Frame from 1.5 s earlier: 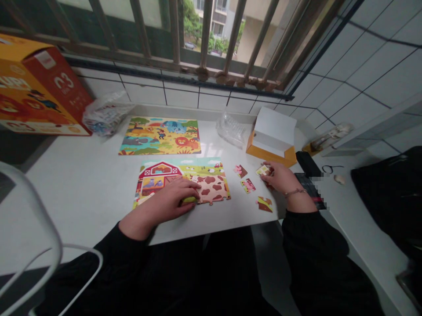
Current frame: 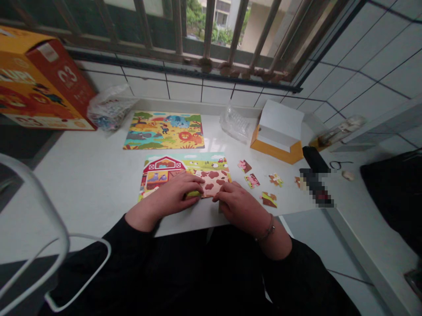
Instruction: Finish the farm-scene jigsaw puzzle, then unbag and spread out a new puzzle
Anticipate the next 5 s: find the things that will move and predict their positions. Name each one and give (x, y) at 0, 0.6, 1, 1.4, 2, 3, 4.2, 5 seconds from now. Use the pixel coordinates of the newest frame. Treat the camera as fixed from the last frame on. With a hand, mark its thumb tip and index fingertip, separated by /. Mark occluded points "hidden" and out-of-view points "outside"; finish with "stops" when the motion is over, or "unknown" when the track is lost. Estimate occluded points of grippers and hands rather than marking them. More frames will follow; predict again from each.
white fence puzzle piece: hidden (219, 201) (222, 203) (226, 202) (228, 205) (213, 205) stops
right hand: (224, 202)/(212, 203) (219, 211)/(222, 198) (233, 212)/(229, 198) (236, 208)/(232, 197) (238, 211)/(235, 198) (221, 211)/(217, 204) (227, 210)/(219, 207) (262, 205)/(261, 195)

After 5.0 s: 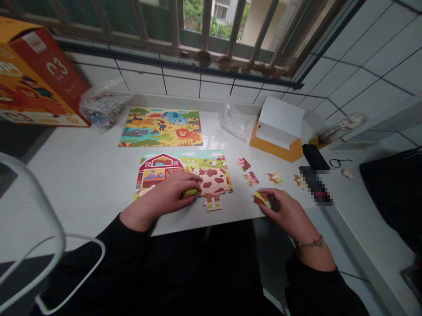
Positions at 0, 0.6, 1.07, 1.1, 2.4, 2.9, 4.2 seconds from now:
brown and green puzzle piece: (262, 199) (245, 202) (270, 195) stops
fence corner puzzle piece: (299, 181) (299, 181) (299, 181) (299, 181) (285, 178) (288, 184) (228, 199)
right hand: (261, 204)/(260, 194) (246, 207)/(245, 197) (269, 201)/(269, 192) (270, 201)/(271, 192) (276, 185)/(281, 173) (289, 177)/(294, 180) (228, 199)/(231, 196)

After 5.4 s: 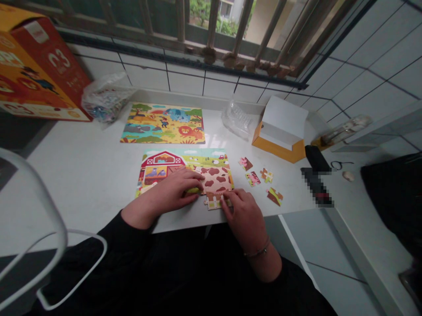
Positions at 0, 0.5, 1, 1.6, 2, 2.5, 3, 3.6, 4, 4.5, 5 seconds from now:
fence and grass puzzle piece: (266, 176) (266, 174) (265, 170) (216, 194) (201, 206) (200, 209) (201, 205) stops
pink and green puzzle piece: (253, 178) (253, 178) (253, 178) (253, 178) (253, 178) (253, 178) (253, 178) (253, 178) (252, 178) (250, 179) (228, 190)
left hand: (196, 196)/(202, 193) (196, 195)/(202, 192) (196, 195)/(202, 193) (202, 202)/(207, 185) (205, 212)/(199, 207) (200, 223)/(197, 200) (200, 212)/(201, 203) (199, 212)/(201, 205) (183, 217)/(184, 209) (139, 201)/(140, 197) (149, 206)/(150, 202)
right hand: (223, 200)/(222, 196) (265, 176)/(276, 179) (261, 175)/(270, 173) (222, 193)/(221, 189) (206, 203)/(208, 193) (207, 203)/(202, 200) (215, 194)/(212, 194) (207, 207)/(205, 207) (251, 185)/(250, 181) (251, 186)/(255, 177) (233, 201)/(234, 184)

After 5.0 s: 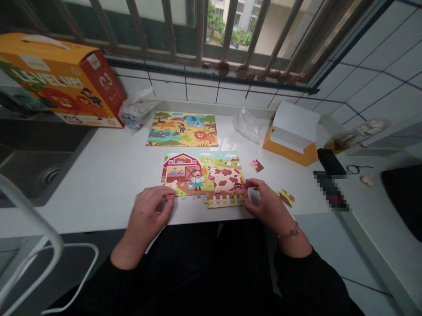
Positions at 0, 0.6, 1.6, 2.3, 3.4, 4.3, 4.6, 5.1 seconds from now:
pink and green puzzle piece: (241, 189) (196, 209) (183, 210) (183, 207) stops
pink and brown puzzle piece: (257, 166) (257, 166) (257, 166) (257, 166) (257, 165) (184, 214) (166, 210) hidden
left hand: (173, 198)/(173, 196) (197, 210)/(188, 201) (177, 221)/(179, 213) (176, 215)/(181, 209) (176, 210)/(181, 201) (182, 222)/(182, 205) (165, 217)/(172, 204) (167, 215)/(175, 206)
right hand: (246, 198)/(247, 183) (211, 218)/(212, 207) (189, 201)/(188, 200) (187, 213)/(183, 212) (257, 171)/(260, 164) (191, 211)/(195, 215) (219, 196)/(221, 198) (251, 191)/(253, 192)

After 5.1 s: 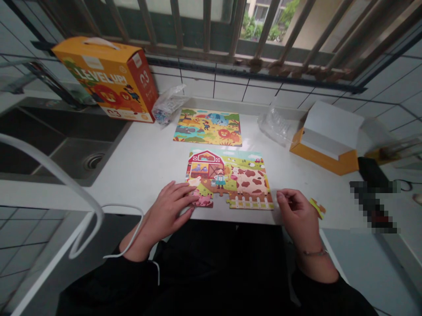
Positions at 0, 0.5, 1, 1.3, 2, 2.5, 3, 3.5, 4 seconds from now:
brown and green puzzle piece: (318, 208) (318, 208) (317, 209) (317, 209) (239, 202) (220, 200) (218, 201) hidden hidden
left hand: (190, 207)/(198, 199) (194, 213)/(202, 201) (199, 211)/(202, 201) (201, 208)/(203, 200) (202, 207)/(206, 200) (208, 212)/(214, 202) (210, 210)/(214, 202) (212, 208)/(219, 190) (208, 202)/(209, 182)
right hand: (277, 194)/(278, 195) (310, 200)/(316, 198) (315, 212)/(320, 209) (313, 212)/(318, 210) (238, 208)/(238, 202) (220, 206)/(220, 199) (224, 212)/(220, 205) (216, 219)/(217, 191) (225, 213)/(220, 193)

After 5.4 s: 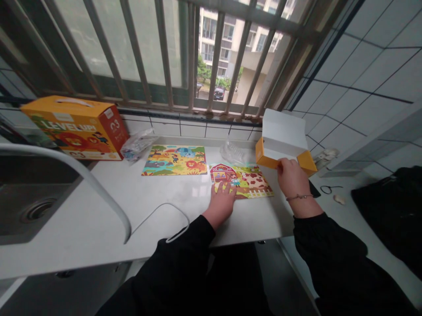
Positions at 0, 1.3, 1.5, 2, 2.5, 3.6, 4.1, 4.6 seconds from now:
farm scene jigsaw puzzle: (241, 181) (226, 163) stops
open yellow and white box: (285, 147) (267, 168) stops
clear bag of puzzle pieces: (138, 146) (138, 146) (138, 146) (135, 147) (132, 155) (166, 179) (176, 184) (173, 187)
left hand: (233, 197)/(235, 188) (183, 159)/(180, 151) (161, 152)/(154, 145) (134, 137)/(122, 135) (125, 151)/(130, 152) (147, 160)/(149, 159) (165, 166)/(170, 169) (156, 167)/(156, 177)
right hand: (279, 166)/(278, 165) (254, 175)/(255, 170) (232, 174)/(230, 170) outside/(63, 238) (97, 245)/(88, 239) (177, 180)/(172, 179) (178, 179)/(180, 169) (173, 185)/(176, 175)

